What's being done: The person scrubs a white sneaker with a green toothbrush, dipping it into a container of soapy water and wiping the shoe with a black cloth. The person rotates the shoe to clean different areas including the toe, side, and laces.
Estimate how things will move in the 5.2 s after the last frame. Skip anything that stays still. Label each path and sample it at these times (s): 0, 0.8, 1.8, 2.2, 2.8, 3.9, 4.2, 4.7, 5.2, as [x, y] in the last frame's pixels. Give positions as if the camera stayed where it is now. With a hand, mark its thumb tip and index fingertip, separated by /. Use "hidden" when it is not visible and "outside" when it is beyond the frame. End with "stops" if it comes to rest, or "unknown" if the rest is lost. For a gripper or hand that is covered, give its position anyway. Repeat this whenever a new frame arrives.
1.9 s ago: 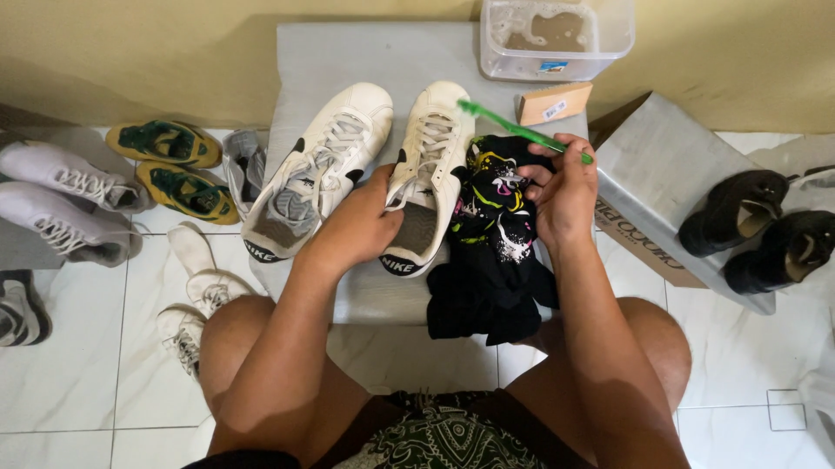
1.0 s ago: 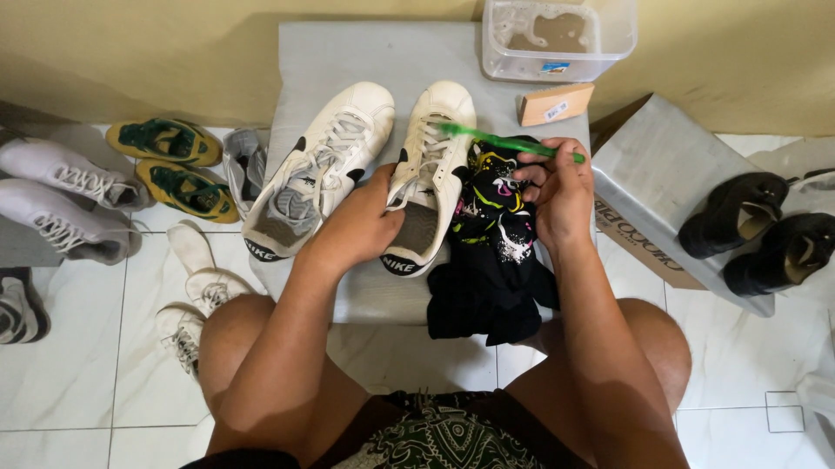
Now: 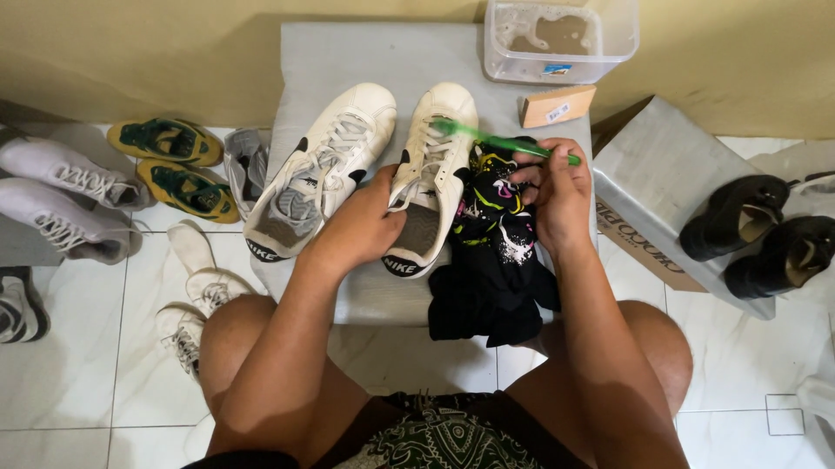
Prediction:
right hand: [567, 147]/[545, 145] [563, 147]/[544, 145] [574, 146]/[553, 141] [578, 147]/[560, 140] [574, 146]/[556, 141] [536, 148]/[532, 150] [552, 147]/[546, 151] [542, 146]/[536, 148] [539, 149]/[532, 150]

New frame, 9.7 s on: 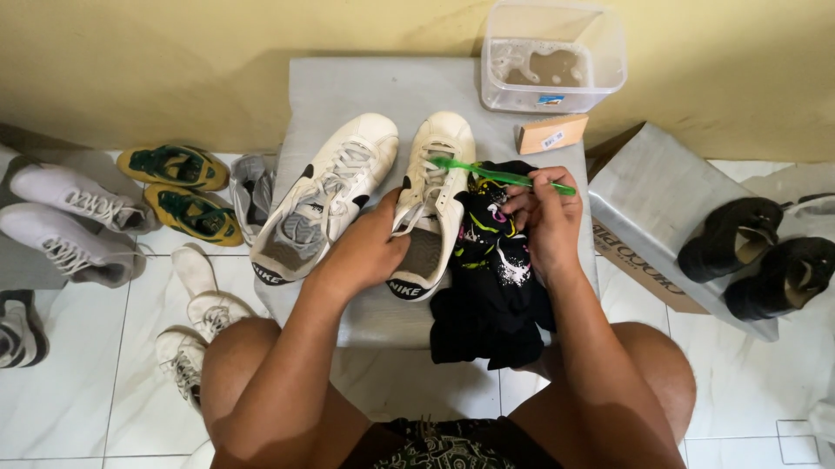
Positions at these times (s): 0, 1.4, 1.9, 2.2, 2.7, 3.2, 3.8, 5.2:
green toothbrush: [504, 176] [502, 189] [527, 174] [598, 91] [617, 50] [593, 114] [502, 188] [480, 162]
left hand: [410, 234]/[405, 191] [411, 235]/[405, 191] [412, 232]/[405, 190] [409, 234]/[405, 191] [400, 235]/[408, 195] [411, 234]/[403, 191] [410, 217]/[411, 168] [439, 200]/[437, 159]
right hand: [543, 175]/[536, 176] [549, 177]/[537, 183] [579, 160]/[565, 166] [640, 89]/[636, 95] [637, 55]/[630, 63] [619, 151]/[623, 145] [528, 202]/[523, 198] [465, 227]/[487, 209]

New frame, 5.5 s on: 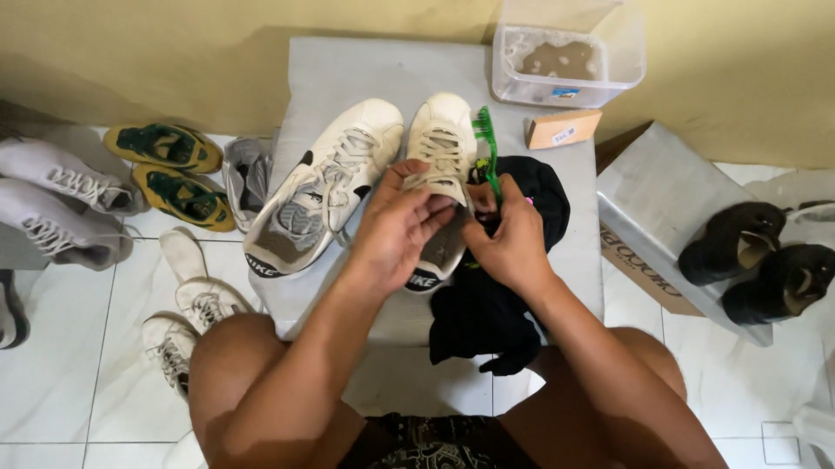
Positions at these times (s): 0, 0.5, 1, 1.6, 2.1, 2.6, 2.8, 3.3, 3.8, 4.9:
green toothbrush: [493, 156] [508, 157] [474, 162] [472, 181] [464, 185] [467, 175] [463, 176] [473, 176] [463, 189] [483, 171]
left hand: [425, 186]/[423, 163] [427, 198]/[420, 165] [432, 196]/[420, 159] [443, 204]/[413, 150] [434, 212]/[413, 145] [426, 205]/[403, 144] [439, 204]/[412, 136] [411, 205]/[407, 141] [422, 191]/[417, 145] [429, 191]/[419, 143]
right hand: [469, 223]/[490, 209] [533, 169]/[514, 189] [498, 179]/[494, 171] [490, 182]/[490, 178] [481, 185]/[484, 179] [486, 177]/[490, 169] [483, 182]/[486, 178] [494, 180]/[495, 176] [479, 186]/[488, 186] [497, 171]/[507, 172]

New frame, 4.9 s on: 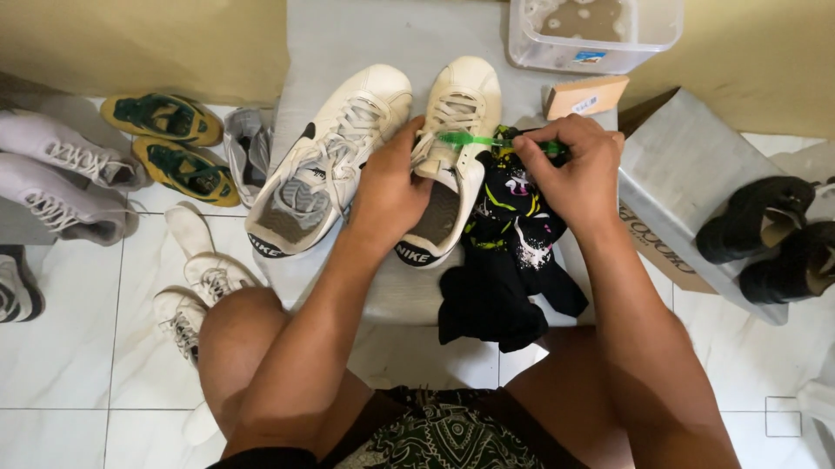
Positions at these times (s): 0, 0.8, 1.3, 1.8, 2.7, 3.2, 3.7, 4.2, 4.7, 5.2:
green toothbrush: [497, 142] [500, 144] [502, 154] [502, 152] [514, 138] [496, 152] [491, 154] [600, 40] [669, 36] [683, 43]
right hand: [513, 143]/[523, 143] [518, 144]/[525, 143] [522, 150]/[530, 149] [521, 149]/[526, 145] [534, 136]/[546, 134] [513, 151]/[521, 149] [507, 152]/[518, 150] [606, 92]/[618, 77] [716, 67]/[681, 29] [718, 58]/[701, 48]

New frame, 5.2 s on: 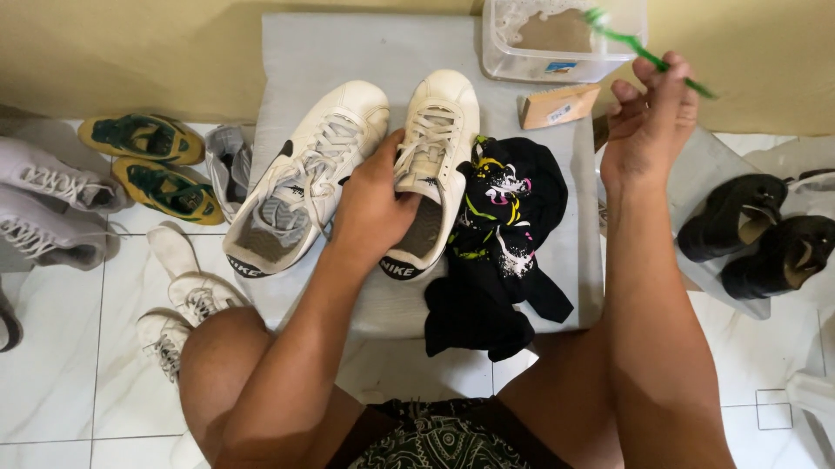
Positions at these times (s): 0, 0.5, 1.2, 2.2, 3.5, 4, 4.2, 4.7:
green toothbrush: [648, 55] [609, 88] [515, 150] [511, 150] [527, 134] [525, 130] stops
right hand: [681, 69]/[665, 59] [684, 86]/[648, 99] [568, 114]/[539, 129] [561, 113]/[535, 131] [584, 114]/[556, 123] stops

